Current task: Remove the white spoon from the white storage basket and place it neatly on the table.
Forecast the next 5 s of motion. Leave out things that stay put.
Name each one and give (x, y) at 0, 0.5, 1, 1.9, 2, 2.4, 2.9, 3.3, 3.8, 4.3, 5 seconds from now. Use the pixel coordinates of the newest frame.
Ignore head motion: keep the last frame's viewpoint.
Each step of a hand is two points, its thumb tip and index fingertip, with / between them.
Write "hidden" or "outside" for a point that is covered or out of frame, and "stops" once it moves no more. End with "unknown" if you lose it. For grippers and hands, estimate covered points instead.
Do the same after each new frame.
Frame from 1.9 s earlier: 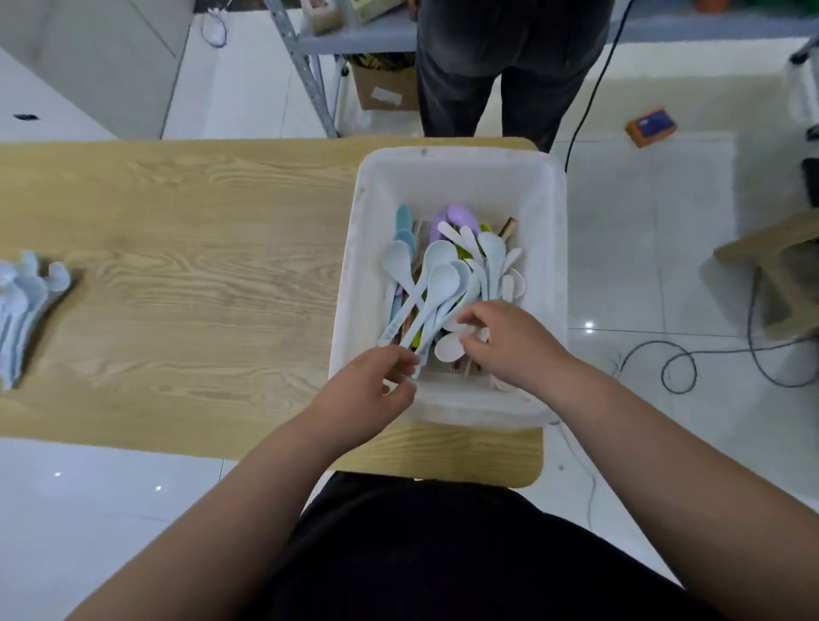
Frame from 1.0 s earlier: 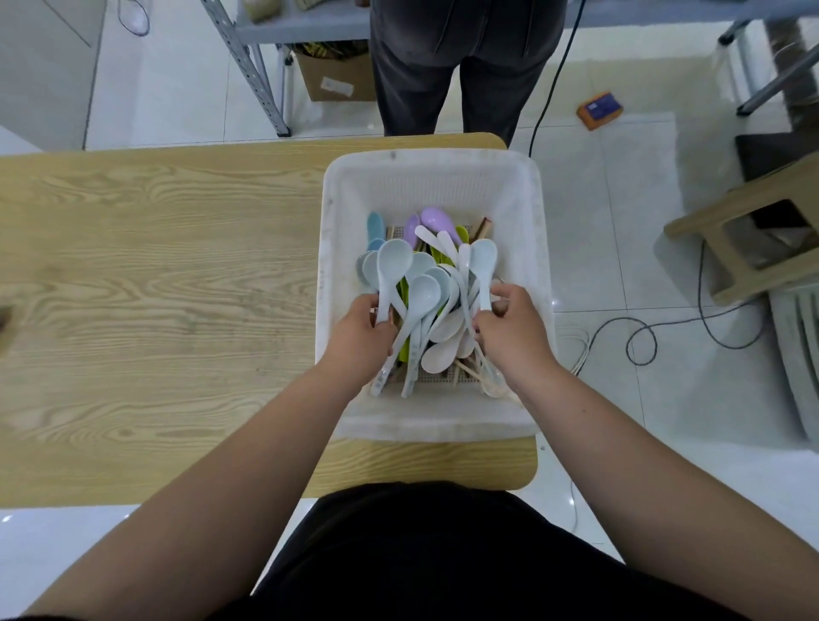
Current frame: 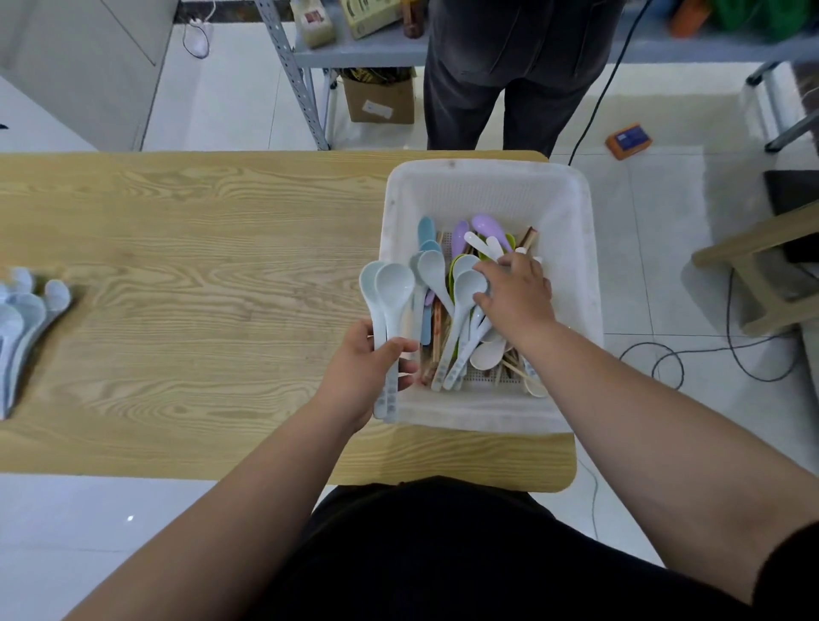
bunch of pale blue soup spoons: (388, 323) (399, 309) (399, 419) (58, 481) (52, 461) (30, 394) (96, 348) (68, 332) (55, 336) stops
left hand: (403, 342)/(396, 331) (403, 333)/(402, 314) (400, 445)/(400, 425) (62, 564)/(82, 538) (51, 544)/(70, 519) (23, 464)/(39, 444) outside outside outside outside (61, 533)/(87, 503)
right hand: (479, 292)/(479, 269) (472, 262)/(470, 263) (420, 366)/(422, 346) (13, 499)/(2, 497) (17, 489)/(9, 480) (3, 413)/outside (57, 361)/(76, 349) (31, 342)/(34, 340) (12, 356)/(13, 337) outside (82, 584)/(112, 542)

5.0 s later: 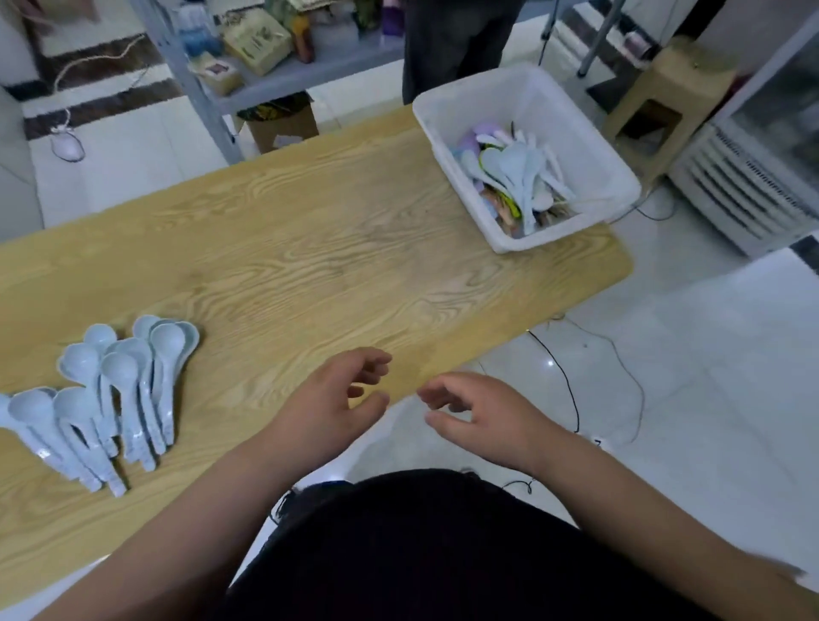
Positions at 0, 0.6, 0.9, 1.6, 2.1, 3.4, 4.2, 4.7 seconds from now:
bunch of pale blue soup spoons: (517, 177) (517, 177) (517, 177) (517, 177) (525, 174) (510, 186) (553, 162) (547, 205)
left hand: (380, 394)/(389, 358) (505, 291)/(513, 263) (521, 235)/(526, 213) (556, 198)/(545, 189) (528, 206)/(517, 200) (524, 199)/(531, 195) (570, 168)/(569, 175) (571, 218)/(563, 213)
right hand: (427, 409)/(416, 389) (543, 282)/(532, 269) (558, 254)/(543, 247) (566, 179)/(548, 170) (556, 184)/(550, 171) (522, 161)/(520, 144) (557, 134)/(557, 132) (532, 171)/(529, 173)

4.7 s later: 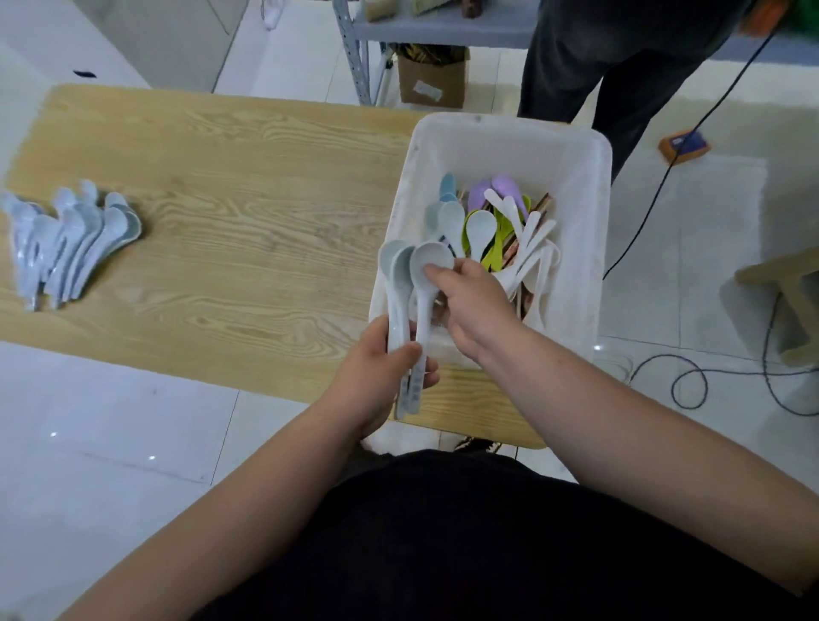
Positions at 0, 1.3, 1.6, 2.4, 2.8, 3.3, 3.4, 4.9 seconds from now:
bunch of pale blue soup spoons: (411, 314) (97, 303) (72, 295) (22, 231) (28, 233) outside outside hidden
left hand: (411, 346)/(417, 335) (113, 354)/(126, 334) (79, 334)/(96, 322) (27, 260)/(35, 257) (26, 273)/(40, 245) outside outside (332, 366)/(355, 350)
right hand: (424, 267)/(424, 267) (96, 316)/(95, 313) (85, 307)/(77, 304) (45, 244)/(46, 247) (38, 255)/(54, 240) outside/(12, 251) outside/(14, 262) (365, 369)/(378, 348)

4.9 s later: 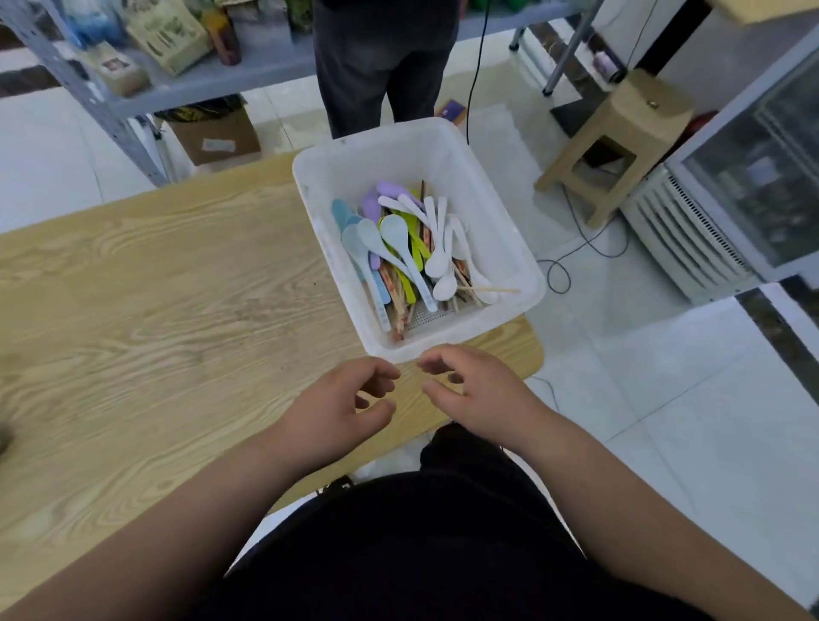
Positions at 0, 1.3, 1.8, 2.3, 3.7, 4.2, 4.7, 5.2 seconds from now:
bunch of pale blue soup spoons: (386, 256) (388, 249) (400, 235) (420, 255) (263, 509) (143, 509) (4, 520) outside
left hand: (389, 401)/(399, 375) (386, 275)/(360, 272) (391, 272)/(386, 263) (420, 268)/(410, 270) (289, 522)/(264, 502) (164, 523)/(142, 515) (20, 542)/(6, 542) outside
right hand: (422, 383)/(415, 361) (412, 265)/(409, 262) (414, 245)/(420, 241) (427, 269)/(425, 265) (268, 512)/(269, 476) (144, 500)/(120, 523) outside outside

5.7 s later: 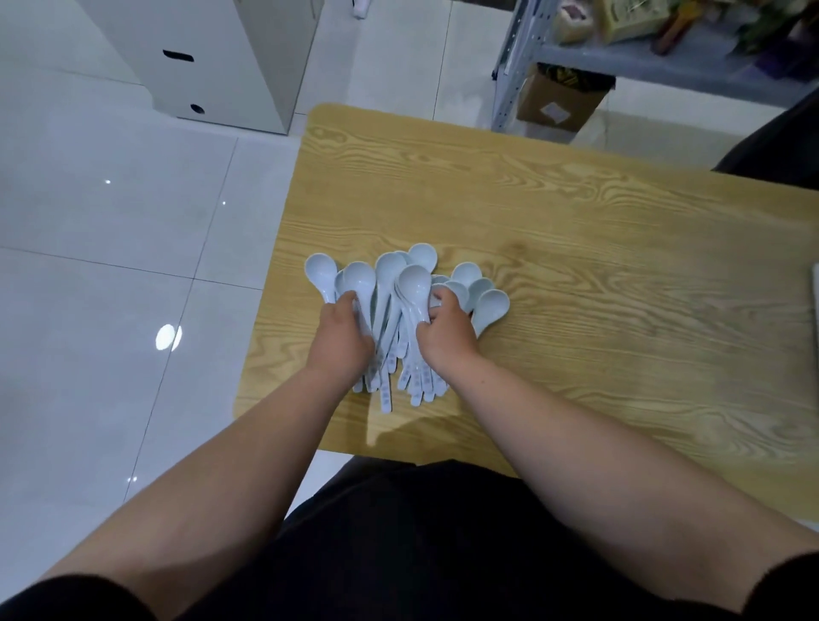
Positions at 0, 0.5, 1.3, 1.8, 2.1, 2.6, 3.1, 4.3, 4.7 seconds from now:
left hand: (363, 335)/(358, 301) (366, 346)/(361, 301) (453, 434)/(460, 396) (715, 530)/(731, 495) outside outside outside outside outside
right hand: (428, 322)/(429, 295) (431, 319)/(428, 308) (505, 421)/(494, 402) (776, 560)/(748, 518) outside outside outside outside outside

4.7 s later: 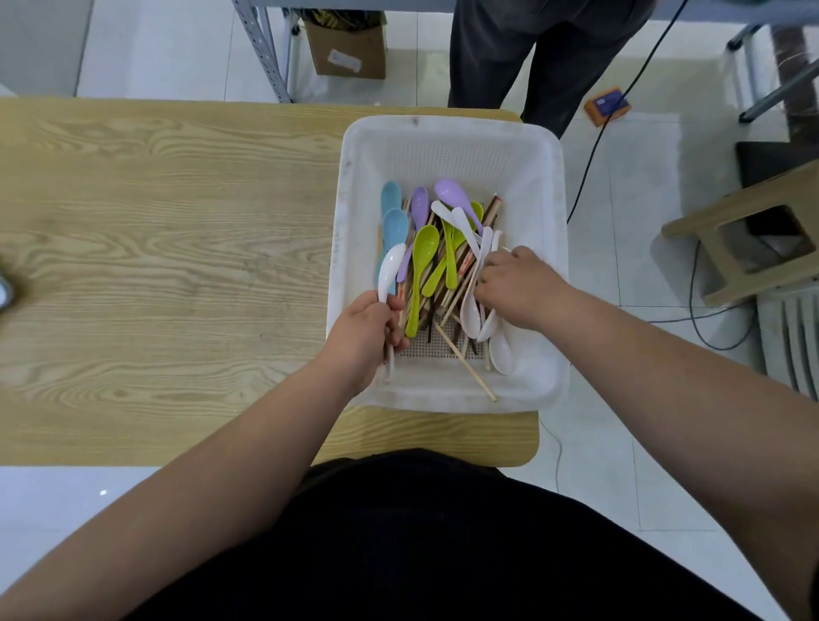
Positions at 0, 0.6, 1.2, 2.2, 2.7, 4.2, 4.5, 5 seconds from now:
bunch of small white spoons: (390, 297) (422, 302) (413, 302) (321, 378) (176, 410) (68, 300) stops
left hand: (382, 327)/(399, 312) (385, 320)/(401, 303) (424, 305)/(435, 299) (316, 400)/(322, 383) (182, 428)/(191, 403) (44, 342)/(57, 303) (35, 349)/(51, 317) (164, 451)/(172, 430)
right hand: (501, 295)/(490, 295) (477, 288)/(478, 292) (437, 325)/(449, 326) (308, 385)/(319, 366) (160, 432)/(168, 407) (92, 331)/(109, 298) (67, 348)/(97, 313) (201, 456)/(210, 428)

